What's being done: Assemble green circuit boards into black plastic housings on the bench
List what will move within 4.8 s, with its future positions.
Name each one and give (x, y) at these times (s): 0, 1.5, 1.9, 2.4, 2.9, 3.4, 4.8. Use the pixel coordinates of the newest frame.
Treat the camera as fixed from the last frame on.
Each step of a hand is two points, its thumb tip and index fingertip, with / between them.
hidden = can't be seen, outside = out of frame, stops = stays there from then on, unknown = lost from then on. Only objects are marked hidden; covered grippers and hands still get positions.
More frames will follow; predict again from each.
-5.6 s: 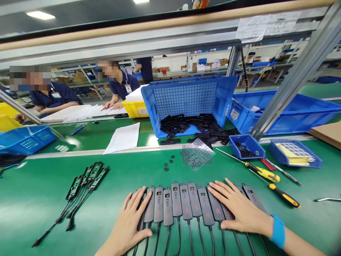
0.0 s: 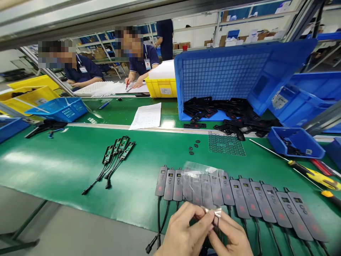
clear plastic sheet of black square adhesive frames: (202, 193) (204, 200) (204, 198) (204, 201) (202, 200) (202, 199) (213, 192)
left hand: (208, 222)/(217, 211) (169, 180)/(173, 176) (162, 174)/(174, 176) (171, 176)/(176, 161) (173, 180)/(174, 164) (171, 175)/(175, 168) (181, 180)/(188, 180)
right hand: (207, 227)/(198, 212) (211, 220)/(207, 204) (211, 219)/(207, 205) (212, 220)/(207, 208) (210, 218)/(205, 205) (211, 218)/(206, 204) (220, 213)/(215, 198)

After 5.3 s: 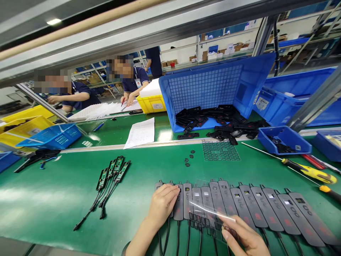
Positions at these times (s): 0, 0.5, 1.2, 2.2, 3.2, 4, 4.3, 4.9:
clear plastic sheet of black square adhesive frames: (212, 209) (211, 214) (240, 241) (236, 224) (235, 217) (244, 211) (250, 216) (245, 224)
left hand: (177, 193)/(182, 192) (175, 196)/(181, 190) (207, 233)/(198, 210) (201, 220)/(209, 215) (186, 195)/(191, 189) (200, 204)/(208, 202) (195, 196)/(199, 194) (207, 209)/(214, 201)

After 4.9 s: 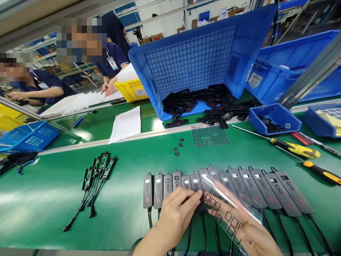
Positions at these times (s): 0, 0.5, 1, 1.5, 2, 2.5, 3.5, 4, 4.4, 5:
clear plastic sheet of black square adhesive frames: (232, 210) (239, 202) (243, 193) (243, 193) (245, 207) (251, 199) (253, 202) (261, 205) (276, 192) (268, 200)
left hand: (194, 199)/(202, 191) (203, 204)/(211, 198) (193, 185)/(197, 181) (200, 193)/(209, 187) (215, 202)/(225, 197) (204, 179)/(208, 176) (221, 193)/(229, 188) (228, 199)/(240, 195) (214, 176)/(215, 173) (219, 178)/(225, 175)
right hand: (235, 229)/(218, 187) (222, 219)/(210, 189) (238, 213)/(225, 179) (239, 217)/(223, 189) (241, 235)/(224, 188) (251, 209)/(239, 175) (252, 217)/(237, 179) (248, 221)/(234, 189) (271, 201)/(263, 172) (280, 213)/(255, 177)

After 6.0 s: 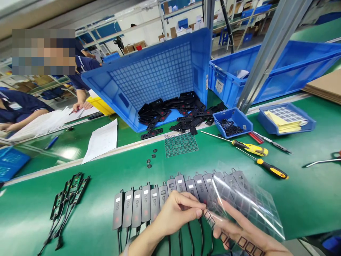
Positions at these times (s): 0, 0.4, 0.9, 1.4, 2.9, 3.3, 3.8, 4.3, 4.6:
clear plastic sheet of black square adhesive frames: (242, 213) (253, 212) (248, 212) (254, 217) (260, 213) (270, 217) (281, 209) (267, 209) (272, 215)
left hand: (204, 211)/(206, 205) (189, 191)/(194, 187) (193, 197)/(199, 189) (211, 210)/(220, 203) (214, 200)/(223, 194) (221, 206)/(233, 202) (210, 183)/(212, 180) (225, 197)/(232, 190) (242, 214)/(251, 208)
right hand: (252, 251)/(220, 204) (256, 228)/(233, 189) (255, 236)/(227, 190) (249, 238)/(222, 199) (264, 247)/(238, 197) (262, 247)/(239, 196) (275, 225)/(262, 185) (264, 225)/(249, 187) (259, 235)/(240, 202)

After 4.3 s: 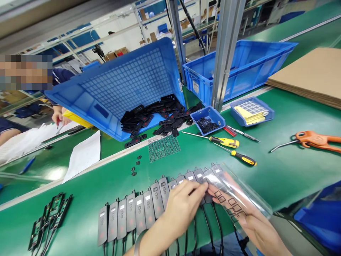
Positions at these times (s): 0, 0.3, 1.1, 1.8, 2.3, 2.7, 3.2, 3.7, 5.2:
clear plastic sheet of black square adhesive frames: (236, 197) (240, 201) (262, 185) (245, 194) (246, 188) (249, 184) (248, 183) (249, 185) (150, 137)
left hand: (200, 192)/(206, 184) (214, 206)/(221, 198) (199, 178)/(201, 176) (222, 196)/(230, 188) (217, 191)/(223, 186) (210, 179)/(212, 176) (209, 182)/(211, 177) (214, 182)/(217, 178) unknown
right hand: (234, 212)/(223, 179) (232, 222)/(217, 195) (244, 192)/(247, 167) (237, 207)/(230, 182) (234, 198)/(225, 176) (239, 190)/(231, 168) (239, 189)/(234, 166) (239, 192)/(236, 166) (147, 143)/(150, 148)

